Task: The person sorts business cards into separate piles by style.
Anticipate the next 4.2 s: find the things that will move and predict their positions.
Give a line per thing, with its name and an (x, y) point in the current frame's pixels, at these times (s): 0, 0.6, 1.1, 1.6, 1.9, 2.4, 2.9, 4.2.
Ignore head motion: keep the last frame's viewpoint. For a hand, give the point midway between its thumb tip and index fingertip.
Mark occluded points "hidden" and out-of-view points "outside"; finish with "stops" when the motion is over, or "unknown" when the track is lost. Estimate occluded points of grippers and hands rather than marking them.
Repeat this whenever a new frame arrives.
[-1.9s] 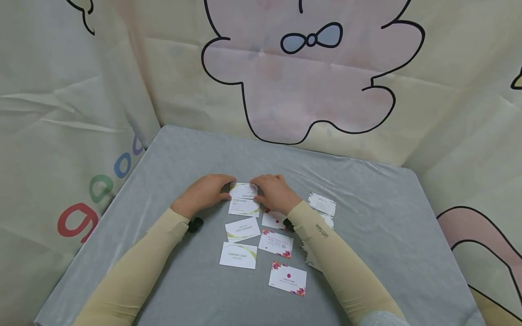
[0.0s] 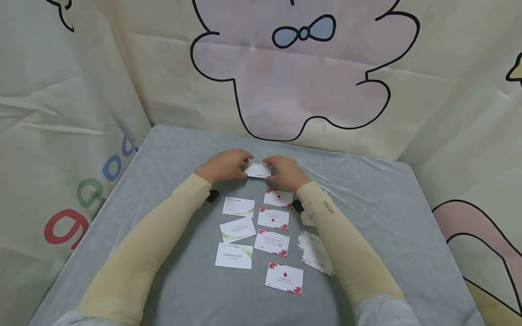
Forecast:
white business card with yellow accents: (238, 206) (238, 206) (238, 206) (238, 206) (238, 206) (239, 206) (238, 206) (248, 191)
left hand: (252, 168) (254, 169) (252, 171) (240, 189) (231, 204) (232, 206) (232, 206) (241, 189)
right hand: (268, 170) (269, 172) (269, 173) (255, 192) (249, 208) (249, 211) (249, 209) (258, 195)

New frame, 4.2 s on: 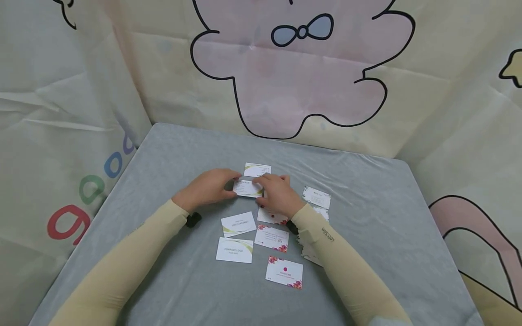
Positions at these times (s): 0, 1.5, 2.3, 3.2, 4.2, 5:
white business card with yellow accents: (248, 187) (258, 170) stops
left hand: (241, 186) (253, 168) (252, 167) (234, 219) (232, 230) (232, 220)
right hand: (258, 192) (268, 171) (268, 171) (249, 224) (250, 225) (254, 217)

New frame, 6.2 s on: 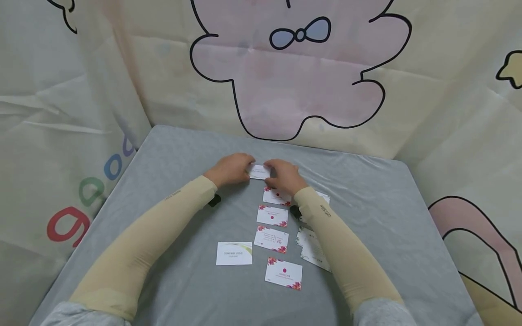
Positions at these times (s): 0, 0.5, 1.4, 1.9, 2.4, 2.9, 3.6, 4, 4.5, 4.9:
white business card with yellow accents: (234, 254) (234, 254) (234, 254) (234, 254) (234, 253) (234, 253) (236, 246) (243, 217) (253, 176) (258, 170)
left hand: (255, 169) (255, 169) (248, 171) (235, 209) (229, 255) (226, 257) (230, 246) (238, 215) (249, 174) (254, 167)
right hand: (268, 172) (268, 172) (268, 174) (256, 215) (246, 254) (245, 256) (248, 249) (254, 219) (262, 177) (267, 169)

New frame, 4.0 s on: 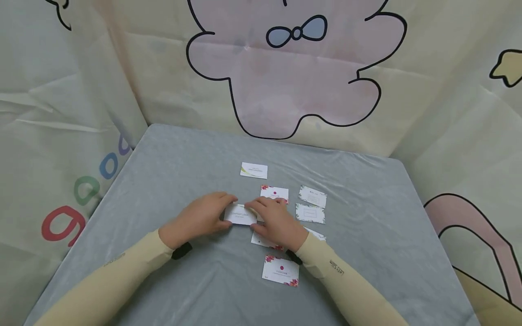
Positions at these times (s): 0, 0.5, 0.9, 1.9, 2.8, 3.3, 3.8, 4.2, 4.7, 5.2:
white business card with yellow accents: (241, 215) (250, 174) (255, 168) (253, 170) (260, 169) stops
white business card with red flowers: (274, 193) (274, 193) (274, 193) (274, 193) (276, 194) (277, 195) (280, 193) (286, 181) (286, 175) (285, 175)
left hand: (235, 213) (246, 172) (252, 166) (251, 167) (273, 193) (273, 194) (276, 190) (281, 178) (282, 172) (282, 172)
right hand: (252, 217) (260, 175) (265, 168) (264, 169) (283, 192) (286, 196) (288, 193) (294, 181) (295, 175) (295, 176)

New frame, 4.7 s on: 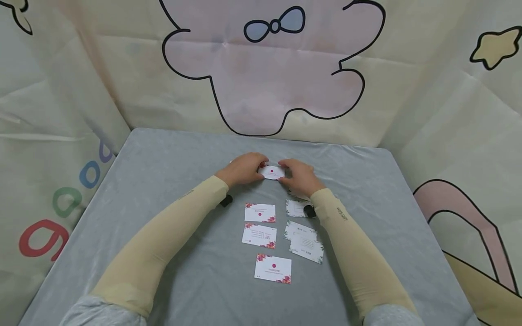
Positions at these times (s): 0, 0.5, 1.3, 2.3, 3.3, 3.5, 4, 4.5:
white business card with red flowers: (260, 213) (260, 213) (260, 213) (260, 212) (264, 199) (270, 187) (272, 172) (272, 173)
left hand: (269, 169) (269, 169) (257, 208) (253, 213) (258, 198) (264, 185) (267, 168) (268, 168)
right hand: (282, 171) (283, 172) (274, 212) (273, 215) (276, 201) (281, 188) (284, 172) (285, 172)

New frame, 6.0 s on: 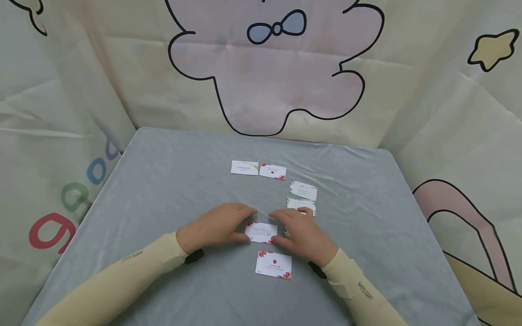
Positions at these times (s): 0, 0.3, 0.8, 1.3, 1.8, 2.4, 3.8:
white business card with red flowers: (261, 233) (261, 233) (260, 233) (261, 231) (263, 222) (269, 183) (274, 171)
left hand: (255, 228) (255, 232) (255, 232) (257, 230) (259, 219) (266, 181) (270, 168)
right hand: (275, 229) (272, 236) (271, 237) (271, 236) (273, 225) (277, 184) (281, 171)

